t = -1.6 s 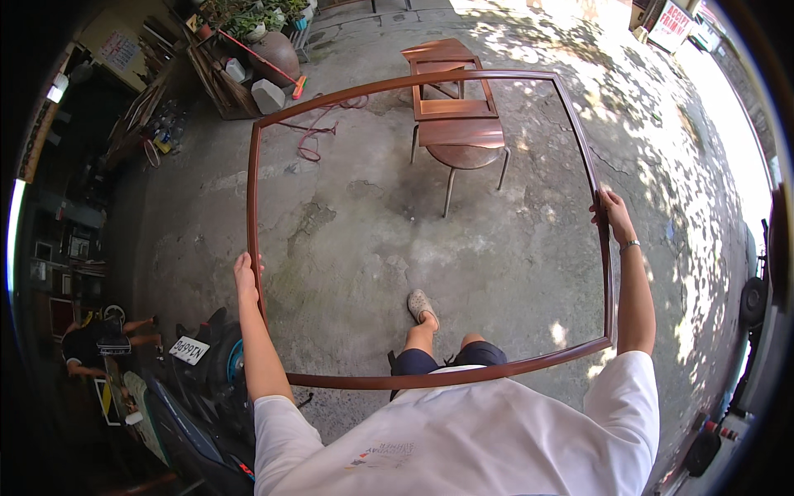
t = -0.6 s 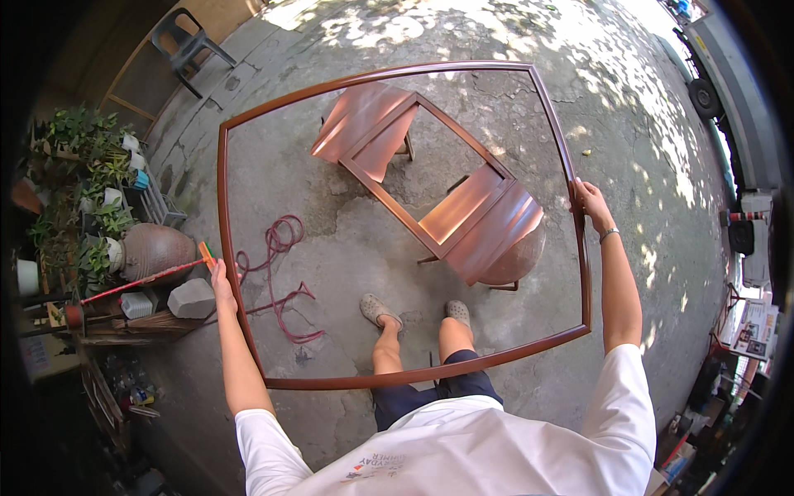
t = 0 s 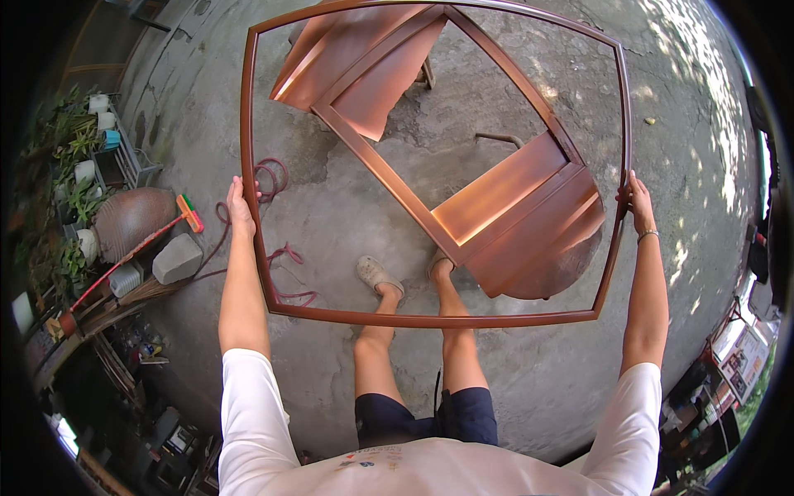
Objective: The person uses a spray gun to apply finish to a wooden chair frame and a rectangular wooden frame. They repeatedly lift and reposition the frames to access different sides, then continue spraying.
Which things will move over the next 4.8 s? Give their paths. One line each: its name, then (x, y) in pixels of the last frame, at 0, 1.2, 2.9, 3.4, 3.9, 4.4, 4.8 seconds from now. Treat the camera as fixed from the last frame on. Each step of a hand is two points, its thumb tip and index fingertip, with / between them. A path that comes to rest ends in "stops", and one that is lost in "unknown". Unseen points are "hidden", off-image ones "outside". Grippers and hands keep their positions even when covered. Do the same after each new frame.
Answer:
large rectangular wooden frame: (434, 161) (433, 145) (414, 165) stops
left hand: (235, 174)/(250, 174) (278, 284)/(296, 272) (371, 403)/(381, 395) (373, 442)/(382, 435) (312, 445)/(318, 436) (322, 455)/(333, 456) (221, 433)/(230, 433)
right hand: (633, 170)/(624, 183) (591, 57)/(596, 80) (471, 396)/(473, 387) outside (337, 438)/(343, 427) (261, 404)/(269, 396) (239, 398)/(249, 394)

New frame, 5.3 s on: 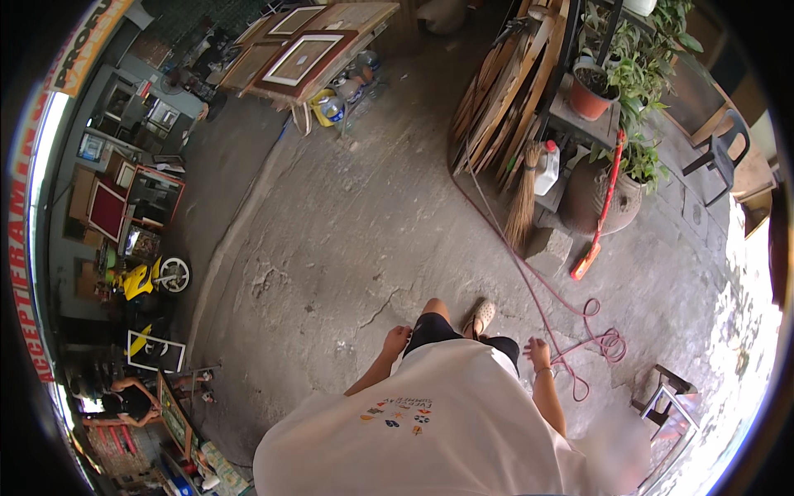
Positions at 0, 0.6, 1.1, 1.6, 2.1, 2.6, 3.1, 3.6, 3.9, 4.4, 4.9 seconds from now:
metal spray gun with cup: hidden (539, 28) (542, 35) (527, 22) (502, 62) (496, 375) outside outside outside hidden hidden
red air hose: (583, 341) (583, 341) (583, 341) (583, 341) (583, 341) (583, 341) (512, 394) (425, 475) (456, 472) outside outside
left hand: (410, 323)/(411, 329) (469, 73)/(466, 71) (512, 45)/(508, 42) (502, 37)/(498, 38) (470, 82)/(475, 85) (421, 331)/(438, 337) (378, 439)/(383, 436) (427, 472)/(433, 463) (471, 454)/(475, 446) outside/(485, 495) outside
right hand: (528, 341)/(525, 343) (525, 303)/(520, 310) (501, 244)/(496, 251) (483, 213)/(487, 220) (464, 75)/(511, 83) (479, 327)/(488, 352) outside outside outside outside unknown

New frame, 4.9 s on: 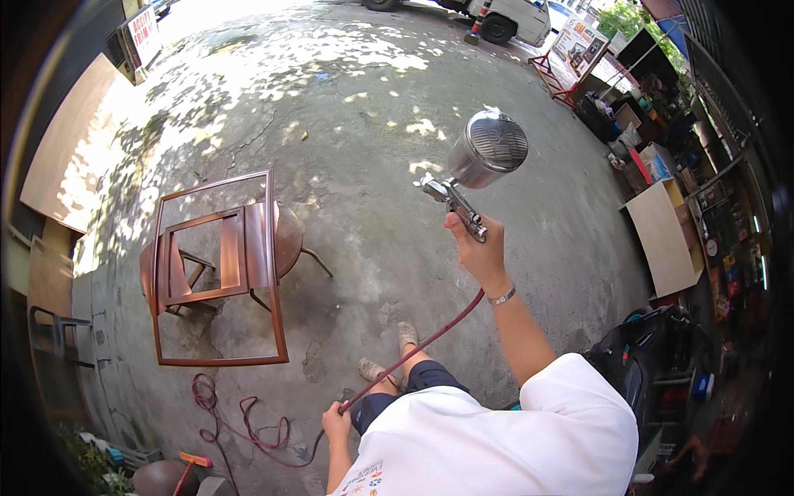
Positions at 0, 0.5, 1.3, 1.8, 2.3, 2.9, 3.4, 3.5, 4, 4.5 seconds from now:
metal spray gun with cup: (471, 174) (378, 114) (324, 123) (321, 191) (330, 266) (327, 356) (294, 247) (294, 224) (292, 153) (276, 115)
red air hose: (397, 365) (385, 316) (366, 279) (373, 335) (380, 395) (376, 441) (377, 377) (375, 360) (362, 288) (353, 259)
left hand: (347, 402)/(343, 409) (337, 379)/(338, 395) (346, 333)/(349, 347) (340, 388)/(343, 403) (344, 442)/(348, 456) (346, 470)/(351, 483) (342, 431)/(346, 444) (340, 416)/(344, 430) (333, 355)/(335, 369) (340, 321)/(344, 335)
right hand: (453, 216)/(455, 220) (373, 134)/(376, 141) (321, 137)/(325, 142) (324, 209)/(329, 212) (338, 287)/(345, 286) (342, 374)/(337, 367) (306, 267)/(312, 267) (304, 243)/(311, 244) (296, 167)/(306, 173) (278, 129)/(292, 131)

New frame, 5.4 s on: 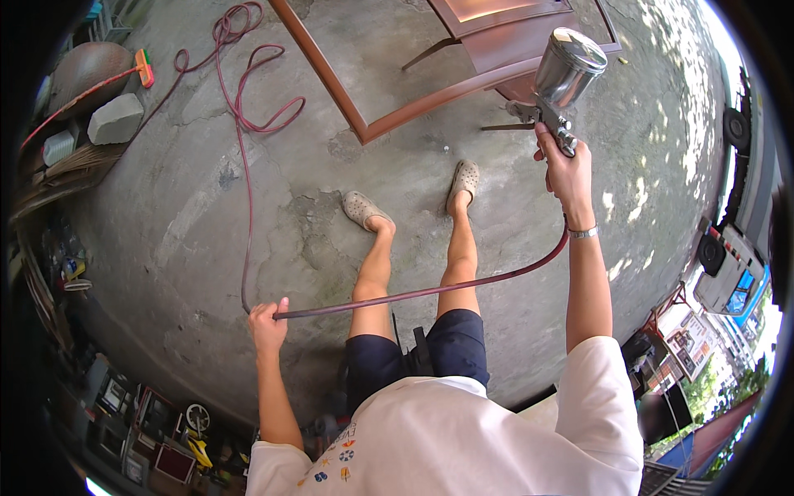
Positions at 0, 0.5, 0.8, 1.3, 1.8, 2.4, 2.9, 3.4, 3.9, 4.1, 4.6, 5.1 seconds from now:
metal spray gun with cup: (558, 97) (331, 165) (252, 115) outside hidden outside outside outside hidden hidden hidden hidden
red air hose: (397, 298) (309, 326) (251, 306) (216, 190) (166, 66) (138, 71) (81, 116) (195, 3) outside outside outside (144, 32)
left hand: (285, 300)/(274, 318) (239, 311)/(231, 327) (188, 290)/(183, 307) (92, 200)/(98, 213) (71, 80)/(70, 100) unknown
right hand: (538, 127)/(539, 146) (343, 234)/(362, 229) (264, 193)/(282, 175) outside unknown

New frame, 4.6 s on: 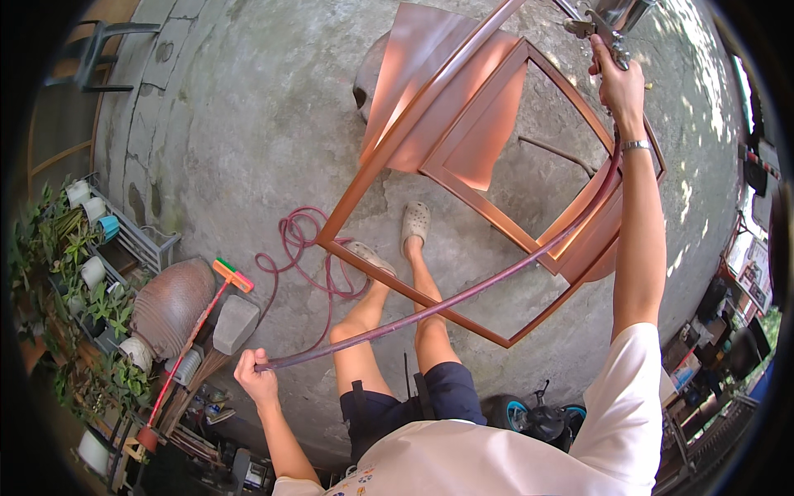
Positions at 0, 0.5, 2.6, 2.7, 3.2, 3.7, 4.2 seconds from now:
metal spray gun with cup: (612, 22) (469, 186) (321, 338) (376, 360) (476, 395) (503, 420) (415, 394)
red air hose: (416, 317) (340, 386) (180, 348) (205, 347) (289, 361) (313, 371) (228, 364)
left hand: (259, 346)/(258, 361) (226, 345)/(223, 356) (145, 293)/(144, 293) (163, 298)/(160, 298) (236, 331)/(222, 330) (248, 334)/(235, 333) (182, 287)/(176, 289)
right hand: (594, 38)/(596, 69) (447, 247)/(459, 246) (292, 348)/(296, 343) (345, 360)/(343, 354) (460, 388)/(455, 380) (492, 412)/(485, 404) (386, 392)/(379, 387)

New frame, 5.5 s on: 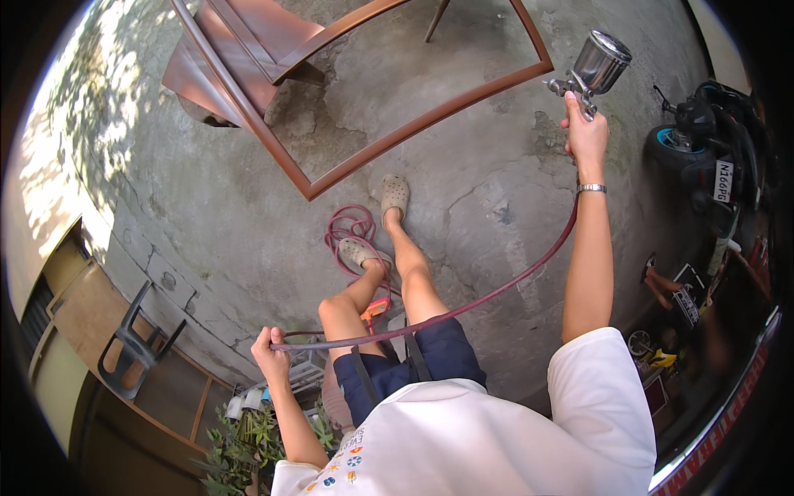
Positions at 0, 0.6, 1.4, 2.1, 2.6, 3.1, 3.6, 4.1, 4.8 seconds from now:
metal spray gun with cup: (589, 77) (667, 142) hidden hidden hidden hidden hidden hidden hidden
red air hose: (409, 329) (394, 304) (279, 319) (235, 301) (231, 286) (277, 253) (222, 253) (80, 217) (72, 126)
left hand: (274, 324)/(278, 338) (257, 339)/(262, 351) (180, 331)/(193, 338) (168, 344)/(180, 350) (179, 340)/(189, 342) (227, 321)/(235, 309) (170, 322)/(192, 340) (31, 244)/(40, 253) unknown
right hand: (567, 93)/(566, 114) (641, 141)/(619, 140) unknown

